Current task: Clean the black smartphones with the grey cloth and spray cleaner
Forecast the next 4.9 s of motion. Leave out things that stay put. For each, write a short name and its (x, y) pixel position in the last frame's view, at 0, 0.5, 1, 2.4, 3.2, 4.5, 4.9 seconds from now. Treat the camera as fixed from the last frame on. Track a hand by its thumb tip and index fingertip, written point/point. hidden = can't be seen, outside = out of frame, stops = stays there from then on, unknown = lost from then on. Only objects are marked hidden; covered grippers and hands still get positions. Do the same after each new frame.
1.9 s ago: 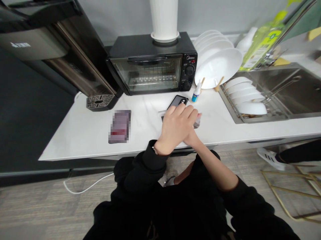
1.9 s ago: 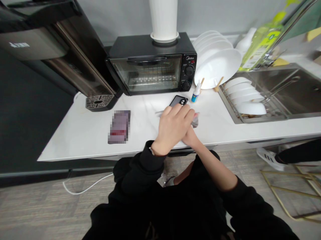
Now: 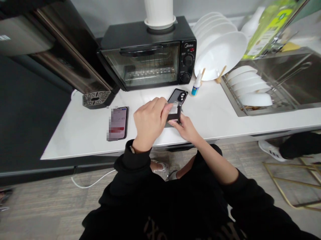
black smartphone: (172, 117) (174, 116) hidden (158, 115) (169, 117) (178, 119) (169, 116)
grey cloth: (173, 109) (174, 108) (186, 112) (158, 109) (170, 107) (183, 110) (169, 105)
left hand: (174, 104)/(169, 109) (175, 104)/(171, 109) (185, 104)/(179, 109) (192, 104)/(188, 110) (170, 102)/(164, 110) (180, 102)/(175, 107) (170, 102)/(166, 107)

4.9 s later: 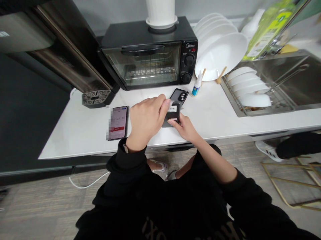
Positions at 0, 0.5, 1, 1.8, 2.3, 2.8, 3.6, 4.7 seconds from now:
black smartphone: (170, 115) (177, 121) (177, 119) (176, 115) hidden hidden hidden (180, 115)
grey cloth: (171, 104) (184, 110) (190, 110) (178, 106) (185, 109) (186, 106) (153, 108) (172, 120)
left hand: (172, 101)/(167, 106) (179, 102)/(173, 109) (189, 101)/(180, 107) (174, 101)/(174, 94) (179, 102)/(180, 85) (183, 100)/(180, 93) (192, 102)/(188, 104) (172, 119)/(176, 113)
right hand: (168, 120)/(167, 116) (168, 122)/(168, 121) (168, 122)/(167, 122) (168, 121)/(168, 122) (168, 122)/(167, 120) (169, 122)/(168, 122) (170, 122)/(167, 121) (180, 122)/(177, 121)

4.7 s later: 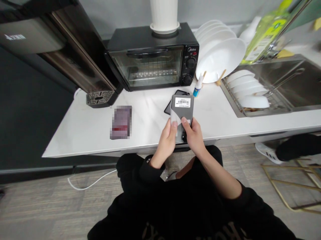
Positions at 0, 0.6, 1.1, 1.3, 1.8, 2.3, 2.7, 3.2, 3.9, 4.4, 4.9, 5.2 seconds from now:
black smartphone: (182, 115) (188, 114) (188, 122) (194, 123) (193, 127) (186, 130) (177, 130) (176, 127) (175, 131) (174, 132) (172, 129) (159, 128)
grey cloth: (175, 119) (178, 120) (180, 125) (192, 123) (192, 122) (182, 125) (172, 126) (165, 128) (170, 122) (167, 123) (158, 127) (172, 126)
left hand: (174, 118)/(178, 113) (175, 126)/(176, 125) (180, 132)/(181, 121) (191, 133)/(191, 117) (188, 131)/(188, 117) (175, 133)/(176, 120) (164, 131)/(168, 119) (160, 134)/(164, 123) (178, 137)/(174, 122) (173, 137)/(169, 123) (162, 140)/(159, 125) (182, 144)/(177, 128)
right hand: (182, 121)/(179, 121) (193, 116)/(201, 102) (188, 120)/(185, 117) (189, 126)/(186, 114) (186, 131)/(185, 114) (184, 137)/(182, 117) (179, 138)/(177, 118) (177, 138)/(175, 120) stops

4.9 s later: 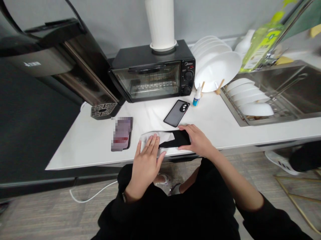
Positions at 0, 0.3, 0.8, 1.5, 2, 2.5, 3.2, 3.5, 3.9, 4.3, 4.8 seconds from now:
black smartphone: (173, 139) (160, 139) (162, 140) (158, 141) (163, 136) (154, 124) (151, 118) (149, 117) (156, 117) (156, 120) (155, 121)
grey cloth: (158, 138) (172, 137) (175, 133) (171, 136) (151, 120) (158, 126) (179, 130) (187, 145) (188, 158) (204, 151) (180, 130)
translucent black phone case: (177, 113) (177, 113) (177, 113) (177, 113) (177, 113) (177, 113) (176, 114) (176, 128) (177, 137) (177, 139) (175, 139)
left hand: (163, 151)/(160, 136) (183, 156)/(178, 138) (189, 151)/(183, 135) (185, 153)/(180, 137) (157, 128)/(153, 121) (150, 129)/(152, 128) (153, 128)/(151, 117) (146, 124)/(146, 116) (160, 128)/(160, 119) (165, 133)/(162, 126) (175, 152)/(169, 130)
right hand: (177, 149)/(177, 129) (177, 149)/(177, 128) (177, 147)/(177, 127) (177, 148)/(177, 128) (173, 158)/(166, 144) (158, 147)/(156, 133) (176, 129)/(173, 128) (184, 145)/(181, 144) (184, 157)/(181, 156) (196, 148)/(193, 145) (179, 140)/(176, 127)

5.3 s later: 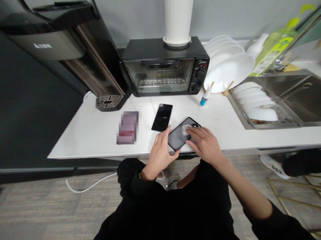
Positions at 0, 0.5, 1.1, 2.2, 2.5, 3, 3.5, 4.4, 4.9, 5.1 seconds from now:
grey cloth: (186, 129) (188, 128) (190, 123) (173, 137) (184, 125) (175, 132) (194, 123) (188, 129) (202, 139) (202, 141)
translucent black phone case: (182, 134) (183, 135) (183, 135) (186, 130) (184, 133) (187, 130) (185, 132) stops
left hand: (177, 148)/(170, 125) (177, 149)/(173, 123) (177, 148)/(174, 124) (176, 148)/(175, 125) (178, 147)/(172, 122) (178, 147)/(169, 122) (180, 146)/(172, 122) (180, 147)/(175, 125) (168, 123)/(155, 110) (163, 124)/(154, 109)
right hand: (184, 142)/(183, 130) (188, 142)/(186, 130) (184, 140)/(186, 126) (168, 157)/(169, 140) (179, 143)/(181, 129) (175, 147)/(175, 133) (184, 143)/(187, 128) (194, 134)/(189, 131) (195, 139)/(193, 132) (194, 139)/(191, 134)

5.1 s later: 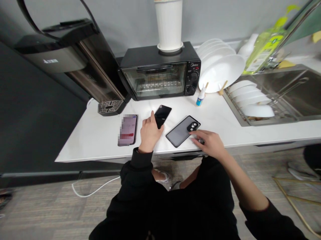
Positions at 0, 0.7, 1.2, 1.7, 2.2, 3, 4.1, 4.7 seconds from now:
black smartphone: (160, 117) (184, 131) (185, 131) (184, 132) (179, 133) (180, 133) (187, 127) (186, 127)
grey cloth: (200, 140) (203, 132) (204, 130) (202, 130) (201, 132) (199, 135) (178, 132) (177, 135)
translucent black phone case: (183, 131) (194, 120) hidden hidden hidden hidden hidden hidden
left hand: (162, 125)/(153, 111) (180, 141)/(180, 127) (185, 140)/(184, 128) (184, 143)/(179, 122) (166, 131)/(167, 134) (177, 146)/(176, 128) (178, 144)/(168, 120) (178, 143)/(167, 121)
right hand: (192, 139)/(190, 134) (201, 124)/(199, 122) (197, 128)/(198, 127) (192, 127)/(194, 126) (194, 130)/(193, 131) (195, 125)/(196, 125) (178, 146)/(177, 130) (177, 149)/(175, 132)

